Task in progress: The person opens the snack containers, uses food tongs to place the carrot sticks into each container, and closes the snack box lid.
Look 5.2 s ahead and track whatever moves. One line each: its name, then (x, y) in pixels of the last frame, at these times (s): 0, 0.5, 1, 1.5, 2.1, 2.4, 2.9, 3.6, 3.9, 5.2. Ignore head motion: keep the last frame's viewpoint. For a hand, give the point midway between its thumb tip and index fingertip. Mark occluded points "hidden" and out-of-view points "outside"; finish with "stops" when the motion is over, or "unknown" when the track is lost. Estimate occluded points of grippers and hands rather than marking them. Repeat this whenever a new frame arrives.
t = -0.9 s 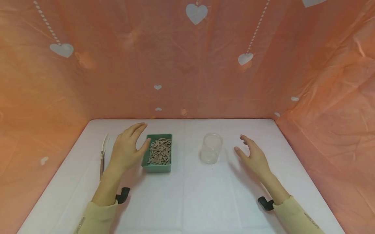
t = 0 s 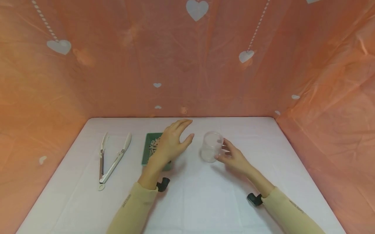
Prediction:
clear plastic jar: (211, 148) (211, 149) (212, 150) (209, 148) (204, 156) (205, 156) (205, 155) (205, 154) (205, 156) (204, 159)
clear round lid: (213, 138) (213, 139) (212, 140) (208, 136) (201, 144) (202, 144) (201, 142) (202, 139) (201, 144) (197, 148)
left hand: (190, 128) (209, 136) (212, 139) (207, 135) (205, 143) (205, 142) (203, 140) (203, 136) (200, 143) (199, 147)
right hand: (216, 147) (214, 147) (213, 146) (209, 145) (204, 151) (204, 150) (204, 149) (205, 146) (204, 152) (203, 156)

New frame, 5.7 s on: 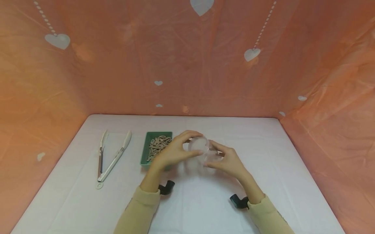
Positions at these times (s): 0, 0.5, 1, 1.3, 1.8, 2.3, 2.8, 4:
clear plastic jar: (204, 159) (205, 158) (204, 160) (204, 159) (205, 159) (204, 160) (205, 159) (221, 143)
clear round lid: (199, 146) (199, 144) (198, 149) (197, 147) (196, 146) (197, 150) (198, 146) (201, 159)
left hand: (200, 144) (200, 144) (199, 148) (199, 146) (199, 145) (198, 150) (197, 144) (207, 156)
right hand: (204, 153) (205, 153) (204, 156) (203, 156) (203, 155) (204, 156) (204, 154) (222, 141)

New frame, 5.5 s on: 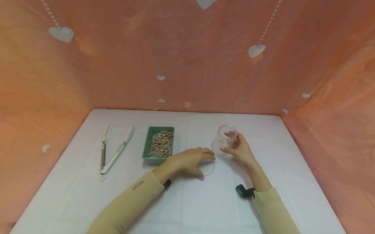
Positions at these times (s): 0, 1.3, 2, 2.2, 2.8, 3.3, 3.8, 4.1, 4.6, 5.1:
clear plastic jar: (224, 140) (207, 139) stops
white-tipped metal tongs: (114, 151) (114, 151) (113, 151) (113, 150) (114, 150) (110, 145) (107, 139) (121, 141) (139, 141) (143, 143)
left hand: (207, 169) (112, 140) (104, 154) (108, 154) (107, 152) (101, 149) (102, 142) (114, 143) (133, 143) (136, 141)
right hand: (224, 141) (208, 139) (206, 136) stops

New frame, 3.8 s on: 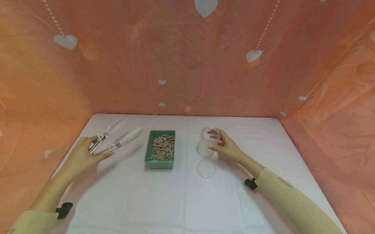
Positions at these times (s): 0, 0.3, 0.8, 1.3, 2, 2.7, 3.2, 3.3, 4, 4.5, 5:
white-tipped metal tongs: (111, 142) (125, 143) (142, 144) (146, 145) (150, 145) stops
left hand: (104, 146) (116, 146) (135, 146) (138, 144) (141, 144) stops

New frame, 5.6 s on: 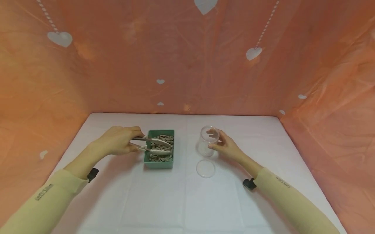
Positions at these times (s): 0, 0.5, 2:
white-tipped metal tongs: (149, 145) (147, 144) (149, 128)
small bunch of brown sticks: hidden (164, 146) (175, 130)
left hand: (139, 146) (138, 146) (140, 131)

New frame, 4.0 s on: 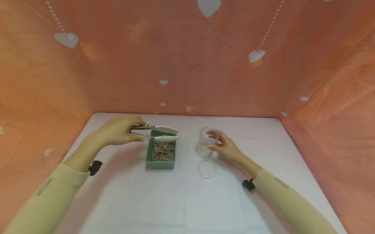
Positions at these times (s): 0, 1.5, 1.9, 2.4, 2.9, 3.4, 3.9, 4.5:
white-tipped metal tongs: (152, 133) (153, 142) (152, 142) (152, 142) (152, 141) (150, 139) (150, 137) (147, 135)
left hand: (143, 134) (144, 141) (144, 142) (142, 142) (144, 141) (142, 140) (141, 139) (136, 136)

